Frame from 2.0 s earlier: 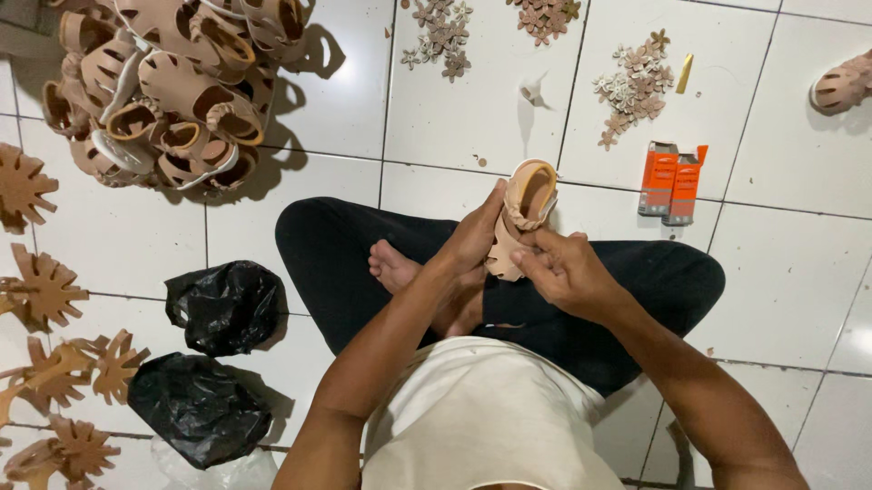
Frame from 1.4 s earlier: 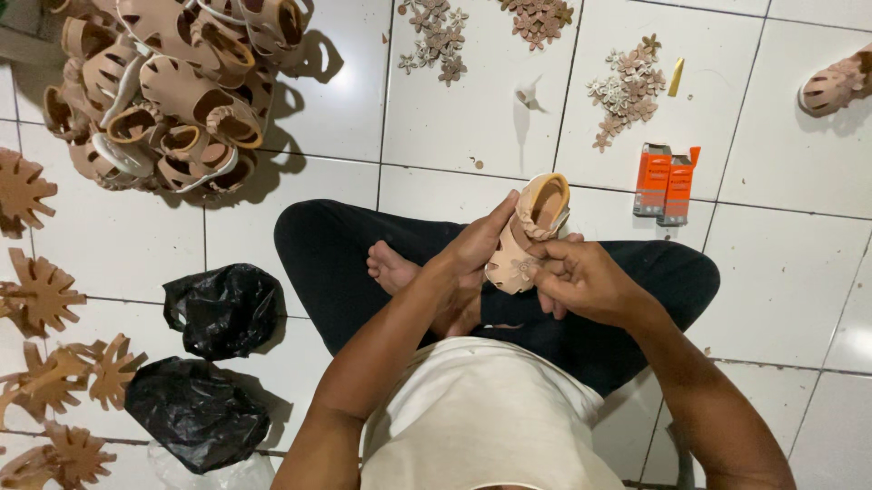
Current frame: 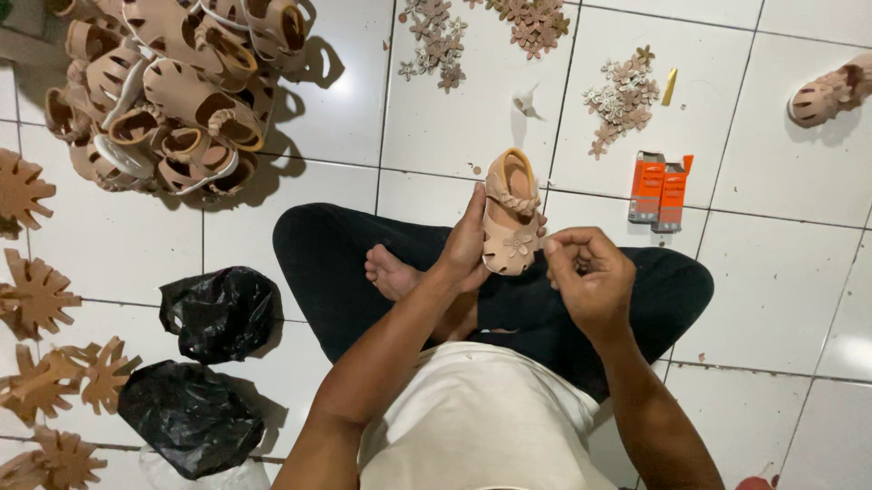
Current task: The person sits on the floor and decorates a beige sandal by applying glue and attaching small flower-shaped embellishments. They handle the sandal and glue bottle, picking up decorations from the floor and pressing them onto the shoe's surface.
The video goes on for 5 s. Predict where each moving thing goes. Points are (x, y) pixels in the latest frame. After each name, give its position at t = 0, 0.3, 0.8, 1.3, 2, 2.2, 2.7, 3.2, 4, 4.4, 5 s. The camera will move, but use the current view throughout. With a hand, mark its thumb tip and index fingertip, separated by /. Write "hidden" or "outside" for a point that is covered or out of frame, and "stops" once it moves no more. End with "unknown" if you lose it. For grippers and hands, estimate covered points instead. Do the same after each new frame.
beige child's sandal: (511, 214) (473, 206) (449, 183) (461, 180) (464, 182) stops
white glue bottle with thin nozzle: (525, 103) (525, 103) (533, 116) (604, 247) (579, 269) (577, 268) (578, 266) (582, 266) (585, 265) (586, 266) (598, 268)
left hand: (477, 183)/(533, 199) (443, 178)/(493, 187) (413, 174)/(456, 168) (444, 192)/(457, 164) (447, 201)/(453, 165) (447, 202)/(455, 164) (449, 204)/(456, 165) (451, 202)/(458, 164) (451, 199)/(460, 165) (452, 201)/(461, 169) (446, 197)/(461, 166)
right hand: (550, 246)/(554, 243) (542, 156)/(560, 139) (517, 116)/(529, 111) (605, 254)/(614, 238) (581, 267)/(600, 257) (579, 267)/(599, 255) (581, 267)/(597, 253) (582, 265)/(599, 252) (583, 265)/(599, 255) (582, 266)/(598, 255) (592, 267)/(612, 261)

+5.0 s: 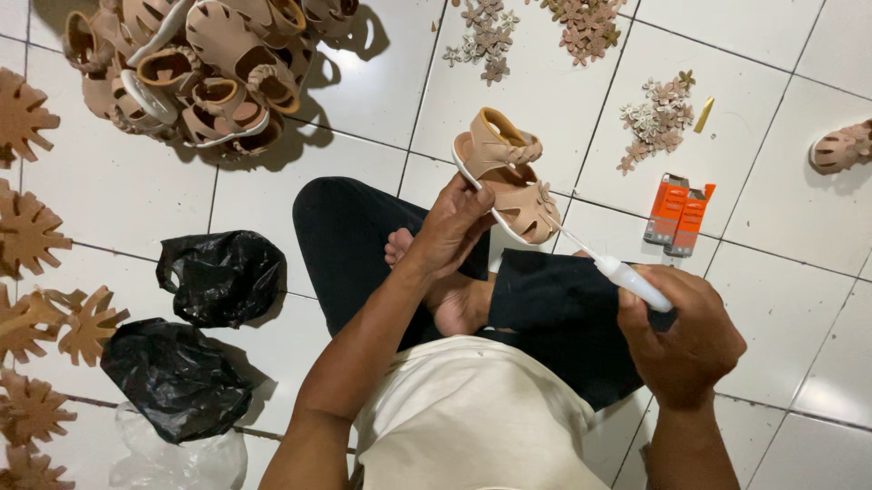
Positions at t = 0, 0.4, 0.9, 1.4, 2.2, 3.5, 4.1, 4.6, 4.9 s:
beige child's sandal: (507, 177) (506, 176) (507, 177) (500, 174) (477, 163) (482, 164) (492, 161) (514, 174) (513, 182)
white glue bottle with thin nozzle: (632, 282) (620, 275) (621, 275) (677, 244) (576, 117) stops
small beige flower embellishment: hidden hidden hidden hidden hidden hidden (630, 88) (588, 214) (543, 224)
left hand: (486, 191)/(498, 161) (488, 191)/(497, 162) (489, 192)/(496, 161) (482, 189)/(492, 159) (457, 168)/(471, 142) (466, 166)/(478, 148) (475, 164)/(484, 145) (497, 183)/(504, 153) (500, 194)/(500, 154)
right hand: (625, 280)/(647, 276) (615, 275)/(637, 265) (618, 273)/(634, 265) (674, 253)/(681, 242) (561, 111)/(578, 108) (602, 57)/(618, 54) (630, 90)/(640, 91) (606, 225)/(601, 220) (546, 226)/(548, 226)

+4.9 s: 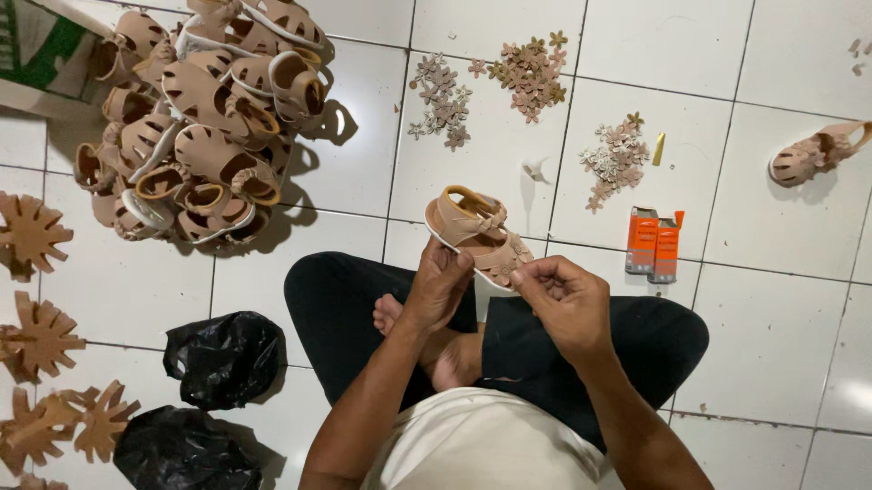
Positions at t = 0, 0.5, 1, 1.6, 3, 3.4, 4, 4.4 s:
beige child's sandal: (480, 240) (474, 242) (473, 246) (486, 249) (520, 283) (522, 283) (529, 275) (501, 255)
small beige flower embellishment: (512, 275) (506, 274) (506, 275) (504, 274) hidden hidden hidden (474, 274)
left hand: (466, 253)/(467, 214) (466, 259)/(460, 213) (466, 261)/(461, 217) (484, 273)/(470, 224) (504, 266)/(521, 264) (509, 263)/(523, 278) (518, 265)/(522, 251) (476, 230)/(511, 248)
right hand: (515, 277)/(518, 276) (514, 273)/(518, 276) (514, 273)/(517, 277) (514, 272)/(530, 284) (496, 317)/(494, 315) (503, 311)/(504, 312) (514, 305)/(517, 310) (529, 282)/(530, 256)

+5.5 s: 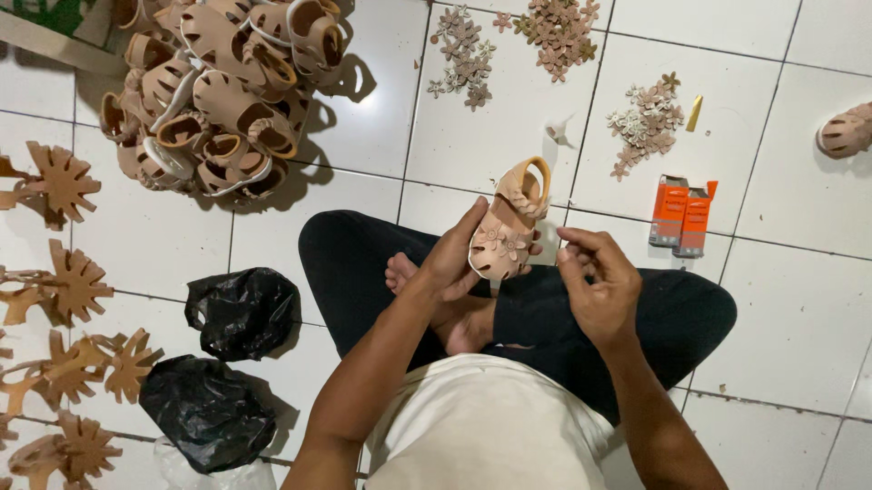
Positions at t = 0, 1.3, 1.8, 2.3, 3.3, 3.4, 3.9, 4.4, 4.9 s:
beige child's sandal: (510, 220) (469, 189) (477, 184) (483, 184) (480, 188) (480, 189) (477, 191) (427, 185) (408, 190)
white glue bottle with thin nozzle: (557, 132) (585, 226) (572, 264) (564, 264) (562, 270) (563, 267) (564, 271) (584, 156) (561, 138)
small beige flower embellishment: (481, 238) (439, 218) (449, 220) (453, 222) (450, 226) (450, 227) (447, 228) hidden hidden
left hand: (483, 200)/(529, 214) (436, 184)/(471, 181) (443, 185)/(479, 174) (446, 187)/(487, 178) (444, 191)/(483, 182) (444, 192)/(483, 183) (441, 192)/(478, 183) (396, 185)/(434, 170) (378, 191)/(410, 175)
right hand: (559, 253)/(561, 234) (590, 239)/(587, 222) (576, 261)/(595, 255) (569, 259)/(584, 254) (567, 266)/(579, 257) (567, 265)/(581, 257) (565, 265)/(581, 258) (573, 149)/(588, 145) (561, 147)/(573, 146)

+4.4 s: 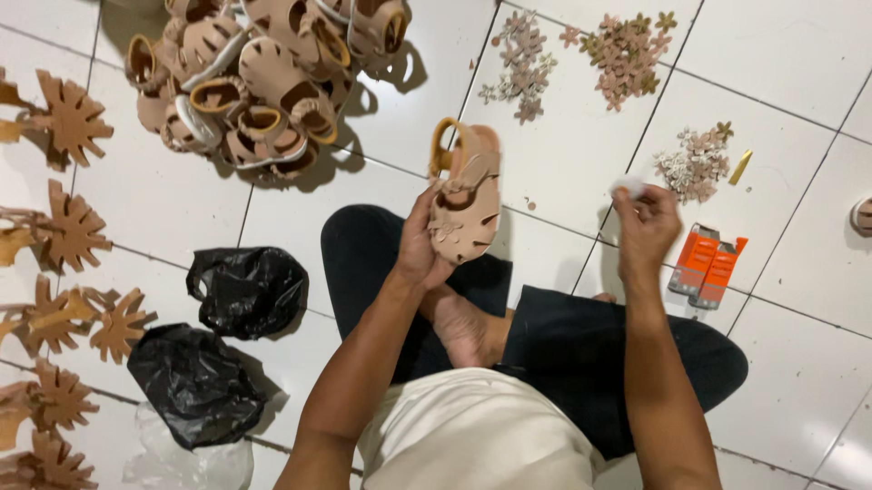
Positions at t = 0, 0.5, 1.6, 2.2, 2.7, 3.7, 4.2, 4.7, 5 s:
beige child's sandal: (465, 192) (441, 192) (492, 199) (509, 204) (510, 210) (524, 222) (530, 254) (539, 256) (542, 259)
white glue bottle with thin nozzle: (629, 191) (609, 167) stops
small beige flower embellishment: hidden hidden (460, 233) (475, 240) (477, 244) (487, 249) hidden hidden hidden
small beige flower embellishment: hidden hidden (535, 238) (522, 244) (521, 251) (529, 258) (526, 293) (538, 281) (542, 284)
left hand: (433, 187)/(474, 178) (411, 188)/(445, 177) (460, 195)/(498, 189) (473, 196)/(514, 197) (475, 202)/(510, 200) (496, 207)/(530, 216) (514, 236)/(531, 254) (505, 267)/(503, 226) (500, 253)/(522, 243)
right hand: (619, 181)/(634, 179) (603, 173)/(614, 174) (548, 241)/(543, 235) (537, 244)/(533, 248) (528, 247)/(533, 254) (530, 265)/(535, 237) (533, 301)/(526, 281) (542, 284)/(534, 275) (553, 286)/(534, 268)

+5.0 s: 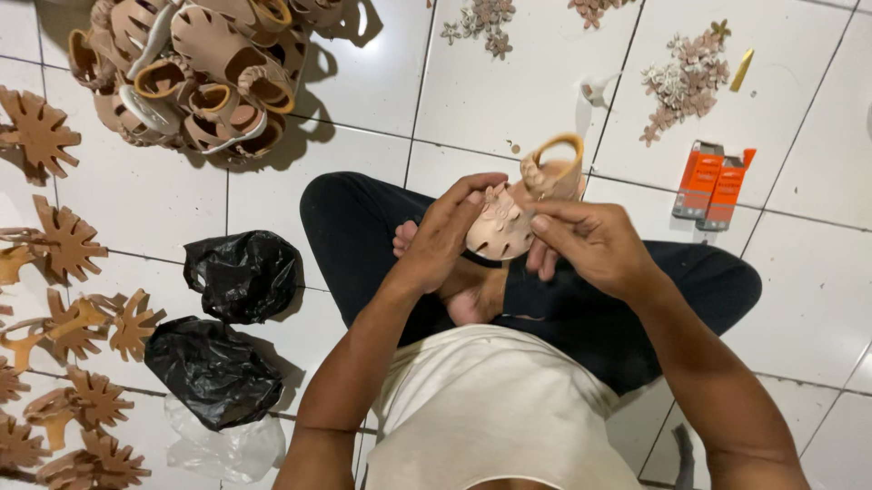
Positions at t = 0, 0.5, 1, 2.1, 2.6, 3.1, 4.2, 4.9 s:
beige child's sandal: (525, 199) (519, 175) (497, 155) (516, 176) (529, 194) (531, 211) (537, 205) (513, 222)
small beige flower embellishment: hidden (477, 211) (466, 190) (475, 210) (487, 213) (491, 223) hidden hidden
small beige flower embellishment: (527, 225) (540, 211) (544, 234) (524, 218) (524, 240) (523, 256) (521, 246) (515, 257)
left hand: (479, 198)/(503, 185) (478, 177)/(518, 161) (462, 154)/(520, 148) (468, 166)/(512, 163) (486, 170)/(529, 180) (499, 179)/(531, 200) (515, 255)/(512, 229) (472, 191)/(514, 213)
right hand: (538, 225)/(518, 209) (538, 217)/(556, 182) (562, 233)/(567, 235) (530, 217)/(547, 200) (525, 241)/(524, 225) (523, 259)/(523, 257) (523, 251)/(513, 241) (514, 255)/(503, 252)

